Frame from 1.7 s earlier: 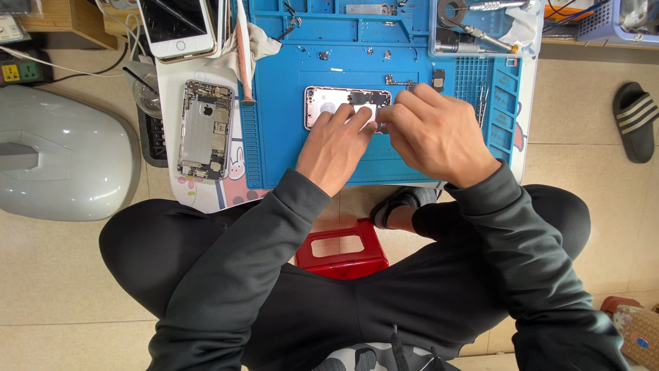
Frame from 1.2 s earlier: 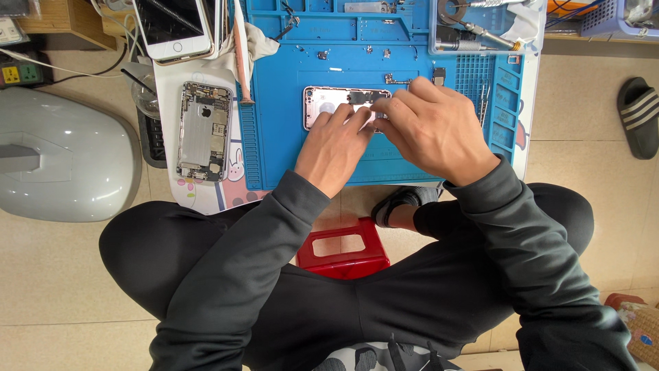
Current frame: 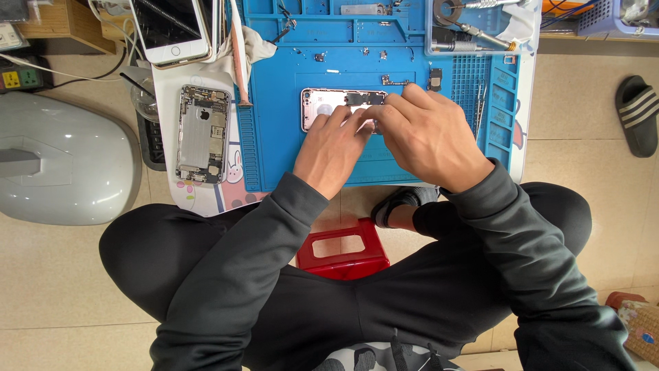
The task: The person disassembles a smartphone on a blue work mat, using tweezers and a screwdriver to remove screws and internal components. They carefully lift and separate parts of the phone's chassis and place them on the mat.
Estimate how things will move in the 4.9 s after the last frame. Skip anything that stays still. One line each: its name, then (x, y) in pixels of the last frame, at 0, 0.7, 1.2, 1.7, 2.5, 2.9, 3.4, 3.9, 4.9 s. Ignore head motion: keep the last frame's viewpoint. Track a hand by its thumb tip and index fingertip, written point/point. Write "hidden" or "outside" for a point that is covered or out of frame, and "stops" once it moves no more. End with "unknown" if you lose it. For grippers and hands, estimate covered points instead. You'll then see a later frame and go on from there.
pink phone chassis: (344, 111) (342, 114) (340, 123) stops
precision screwdriver: hidden (411, 113) (420, 106) (440, 96) (490, 22) stops
small black speaker module: (435, 79) (435, 79) (435, 79) (435, 79) (435, 79) (435, 79) (438, 79) (436, 83) (367, 111)
left hand: (353, 133)/(364, 132) (351, 132)/(357, 137) (352, 140)/(364, 135) (354, 140)/(367, 132) (355, 148)/(348, 111) (353, 148)/(352, 112) (353, 147)/(353, 116) (353, 148)/(352, 111) (353, 147)/(346, 116)
right hand: (382, 118)/(375, 113) (414, 99)/(404, 89) (415, 93)/(410, 86) (420, 88)/(425, 88) (496, 24)/(496, 14) (456, 69)/(459, 64) (441, 83)/(440, 66) (434, 79)/(443, 71) (371, 105)/(371, 96)

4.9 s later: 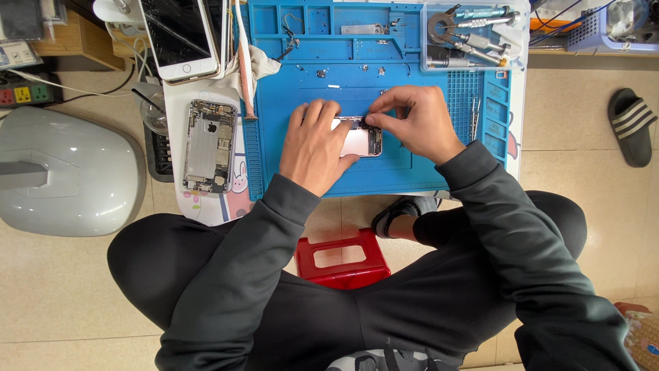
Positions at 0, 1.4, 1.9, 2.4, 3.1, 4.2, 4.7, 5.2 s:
left hand: (354, 157)/(346, 128) (356, 156)/(354, 128) (356, 156)/(357, 127) (357, 156)/(358, 128) (361, 134)/(357, 126) (358, 128)/(355, 127) (364, 127)/(359, 127) (367, 124)/(360, 126)
right hand: (370, 117)/(370, 109) (377, 126)/(382, 118) (381, 126)/(382, 117) (385, 121)/(383, 119) (379, 125)/(386, 124) (377, 126)/(388, 126) (377, 128)/(390, 128) (390, 123)/(385, 121)

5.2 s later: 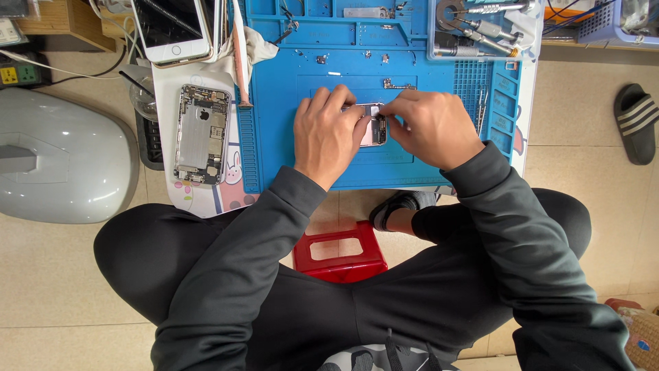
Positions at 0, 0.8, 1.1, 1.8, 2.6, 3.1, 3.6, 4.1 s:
right hand: (392, 115)/(387, 112) (390, 120)/(385, 92) (389, 120)/(383, 91) (388, 112)/(380, 106) stops

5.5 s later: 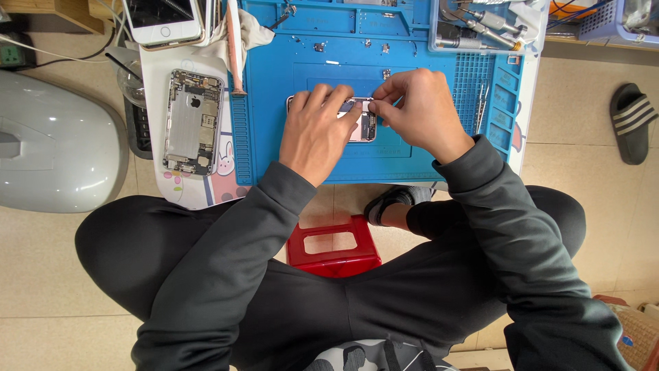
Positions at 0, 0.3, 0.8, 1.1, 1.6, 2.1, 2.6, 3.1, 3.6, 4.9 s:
metal tweezers: (482, 110) (482, 110) (482, 110) (482, 110) (482, 110) (482, 110) (492, 107) (482, 92) (414, 115) (508, 115)
left hand: (355, 121)/(357, 111) (356, 121)/(357, 113) (355, 123)/(356, 112) (354, 122)/(359, 114) (356, 129)/(367, 116) (359, 127)/(368, 116) (362, 130)/(369, 115) (354, 130)/(370, 112) (351, 131)/(369, 113) (373, 141)/(376, 108)
right hand: (377, 105)/(375, 101) (376, 105)/(375, 101) (379, 111)/(377, 100) (376, 110)/(374, 99) (379, 111)/(376, 98) (481, 93)/(477, 84) (476, 122)/(474, 115) (472, 109)/(454, 99) (387, 127)/(391, 118) (475, 115)/(472, 115)

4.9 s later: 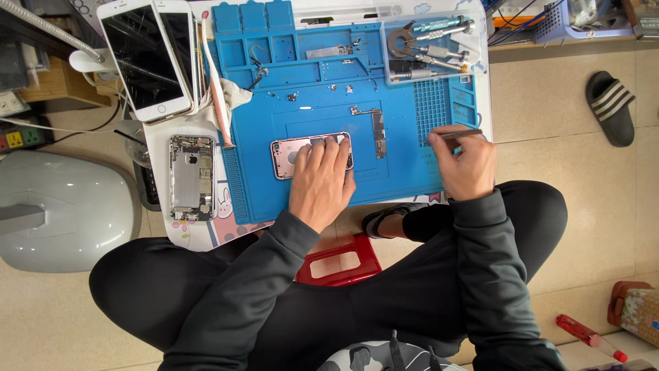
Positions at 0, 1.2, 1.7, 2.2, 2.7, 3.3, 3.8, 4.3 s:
metal tweezers: (453, 135) (437, 123) (434, 123) (431, 120) (374, 119) stops
right hand: (435, 134)/(433, 134) (423, 117)/(419, 115) (422, 116)/(418, 113) (411, 115)/(405, 118) (361, 119)/(356, 125) stops

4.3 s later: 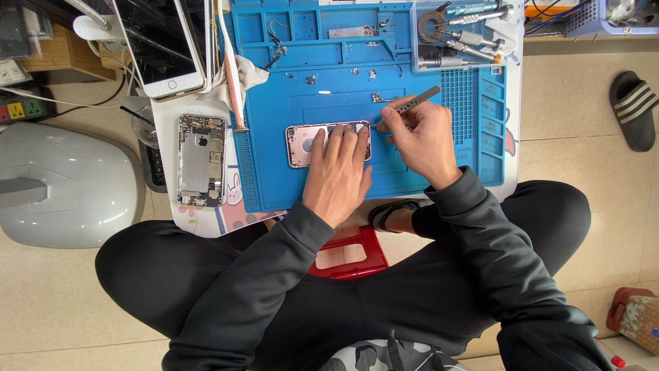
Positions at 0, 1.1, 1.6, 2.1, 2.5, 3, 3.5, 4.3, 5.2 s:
metal tweezers: (407, 106) (395, 122) (395, 123) (401, 125) (402, 124) (409, 129) (402, 162) (396, 162) (404, 136)
left hand: (370, 167)/(366, 129) (371, 169)/(366, 134) (364, 164)/(362, 141) (357, 140)/(359, 130) (351, 145)/(355, 139) (355, 142)/(354, 141) (351, 140)/(351, 138) (351, 140)/(351, 137) (360, 147)/(360, 134)
right hand: (387, 110)/(382, 112) (376, 123)/(374, 123) (376, 124)/(373, 124) (377, 130)/(372, 133) (377, 130)/(371, 136) (388, 134)/(383, 132) (380, 150)/(374, 156) (381, 150)/(370, 153) (386, 135)/(383, 133)

